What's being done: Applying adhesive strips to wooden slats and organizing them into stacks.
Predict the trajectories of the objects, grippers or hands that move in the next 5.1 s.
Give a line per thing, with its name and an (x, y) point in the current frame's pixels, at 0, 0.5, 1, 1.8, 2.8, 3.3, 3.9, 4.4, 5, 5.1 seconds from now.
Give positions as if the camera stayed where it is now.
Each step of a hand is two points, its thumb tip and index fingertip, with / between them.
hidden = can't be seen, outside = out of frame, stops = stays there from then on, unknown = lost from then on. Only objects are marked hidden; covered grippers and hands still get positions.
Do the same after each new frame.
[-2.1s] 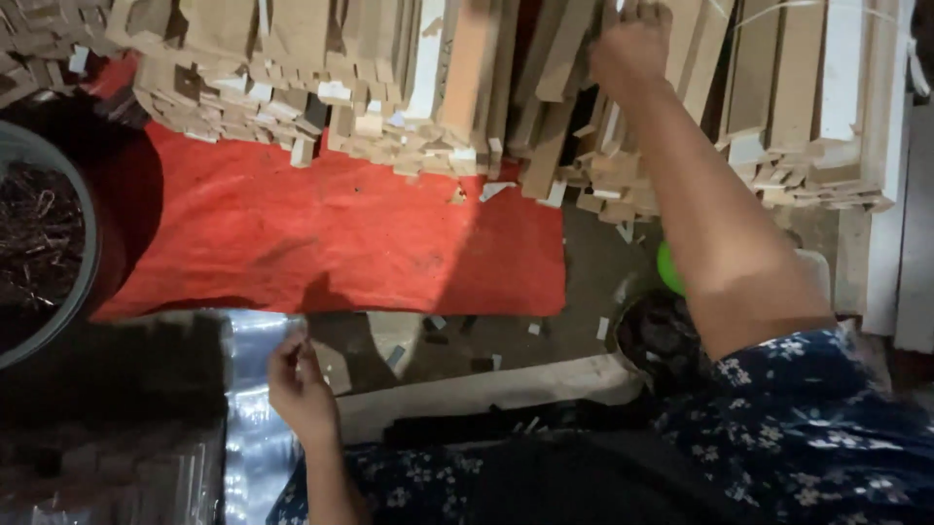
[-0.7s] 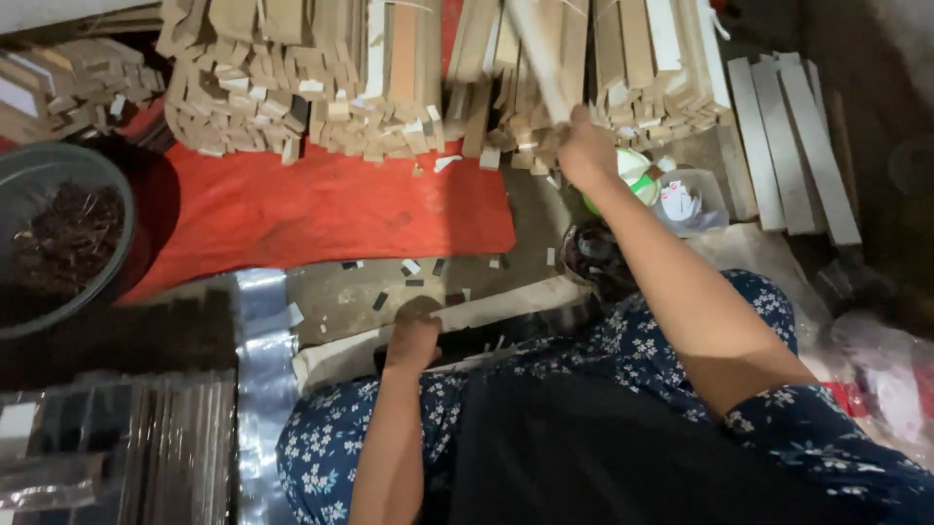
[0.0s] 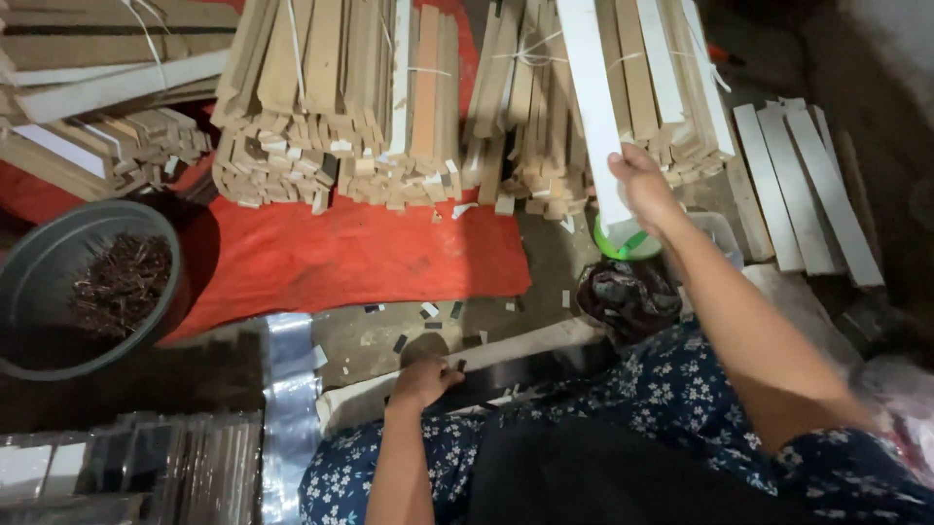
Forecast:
white-faced wooden slat: (593, 95) (446, 337) (481, 291) (586, 230) (611, 355) (576, 349) (564, 367) (689, 244) (488, 291) (447, 273)
dark patterned rag: (629, 296) (629, 296) (623, 295) (670, 296) (685, 293) (715, 271) (704, 292) (697, 293) (683, 324) (678, 305)
left hand: (463, 370)/(450, 372) (379, 309)/(431, 337) (444, 333)/(483, 352) (579, 260)/(590, 274) (593, 421)/(604, 389) (537, 465)/(532, 402) (502, 431)/(504, 404) (682, 359)/(634, 291) (465, 291)/(488, 257) (457, 293)/(454, 253)
right hand: (595, 153)/(603, 148) (564, 279)/(541, 243) (642, 308)/(652, 300) (662, 363)/(623, 340) (665, 239)/(649, 222) (743, 255)/(735, 241) (738, 255)/(722, 232) (677, 290)/(667, 288) (684, 322)/(678, 311) (701, 305)/(699, 301)

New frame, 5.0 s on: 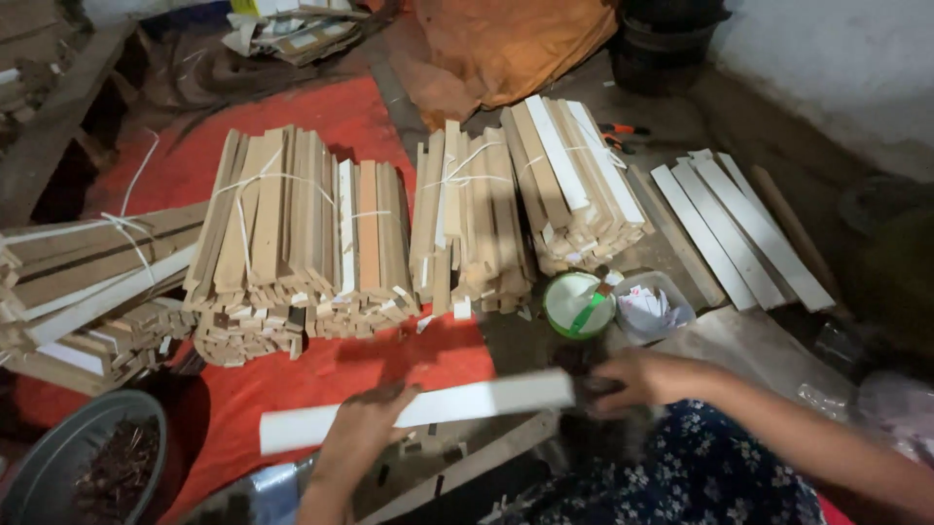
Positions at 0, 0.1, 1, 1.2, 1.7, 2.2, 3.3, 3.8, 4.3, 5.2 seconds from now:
white-faced wooden slat: (417, 410) (387, 395) (402, 397) stops
plain brown wooden slat: (451, 178) (451, 178) (451, 178) (443, 163) (460, 189) (460, 218) (543, 240) (526, 315) (540, 499) (418, 425)
dark patterned rag: (601, 408) (599, 387) (567, 382) (570, 384) (582, 385) (584, 381) (556, 373) (544, 412) (584, 390) (607, 393)
left hand: (394, 415)/(410, 379) (397, 414)/(390, 375) (454, 286)/(440, 281) (445, 226)/(434, 216) (451, 261)/(449, 254) (452, 300)/(458, 295) (515, 336)/(537, 327) (475, 424)/(521, 413) outside (376, 472)/(373, 438)
right hand: (600, 407)/(599, 394) (619, 383)/(621, 378) (582, 392)/(588, 384) (585, 398)/(590, 391) (592, 395)/(593, 392) (595, 395)/(597, 386) (543, 392)/(531, 377) (531, 473)/(506, 445) (584, 364)/(568, 336) (613, 328)/(608, 331)

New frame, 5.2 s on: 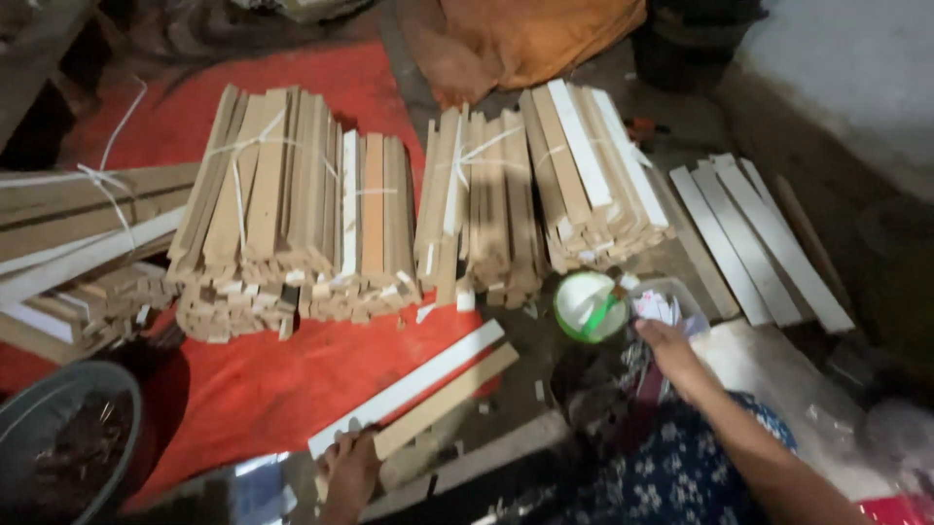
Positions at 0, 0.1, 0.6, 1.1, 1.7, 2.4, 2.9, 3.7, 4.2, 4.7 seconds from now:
white-faced wooden slat: hidden hidden (463, 154) (478, 161) (499, 136) (534, 208) (588, 354) (496, 465) (439, 437) (428, 408)
dark patterned rag: (630, 391) (621, 385) (589, 385) (587, 387) (594, 396) (602, 365) (592, 376) (610, 396) (600, 389) (601, 388)
left hand: (380, 460)/(377, 424) (392, 452)/(375, 414) (474, 233)/(467, 232) (491, 243)/(483, 242) (499, 236)/(471, 221) (501, 287)/(528, 286) (514, 431)/(548, 436) (470, 505)/(445, 472) (413, 469)/(402, 444) (411, 442)/(397, 418)
right hand: (642, 325)/(634, 327) (633, 325)/(628, 330) (586, 371)/(591, 374) (586, 370)/(587, 372) (590, 374)/(594, 376) (613, 326)/(602, 313) (567, 345)/(558, 329) (594, 319)/(586, 327) (594, 317)/(597, 320) (578, 326)/(576, 325)

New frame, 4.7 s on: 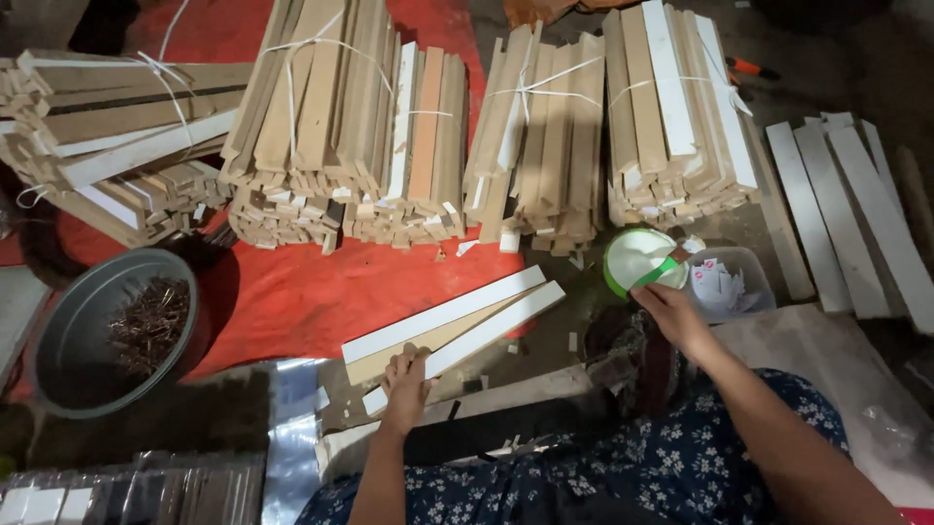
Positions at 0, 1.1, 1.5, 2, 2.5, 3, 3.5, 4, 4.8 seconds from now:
white-faced wooden slat: (464, 347) (485, 345) stops
white-faced wooden slat: hidden (536, 110) (547, 120) (560, 120) (585, 40) (584, 154) (576, 245) (546, 417) (554, 394)
dark patterned rag: (645, 354) (641, 365) (635, 351) (633, 343) (630, 345) (648, 312) (631, 375) (631, 328) (655, 373)
left hand: (443, 376)/(431, 352) (525, 197)/(512, 187) (542, 207)/(518, 185) (563, 192)/(540, 197) (589, 182)/(567, 134) (555, 205)/(581, 215) (511, 348)/(550, 335) outside/(498, 473) outside/(507, 465)
right hand: (632, 287)/(629, 287) (613, 310)/(621, 321) (610, 304)/(620, 318) (612, 303)/(616, 314) (606, 303)/(609, 314) (654, 265)/(646, 244) (564, 411)/(547, 388) (632, 294)/(621, 268) (584, 388)/(565, 364)

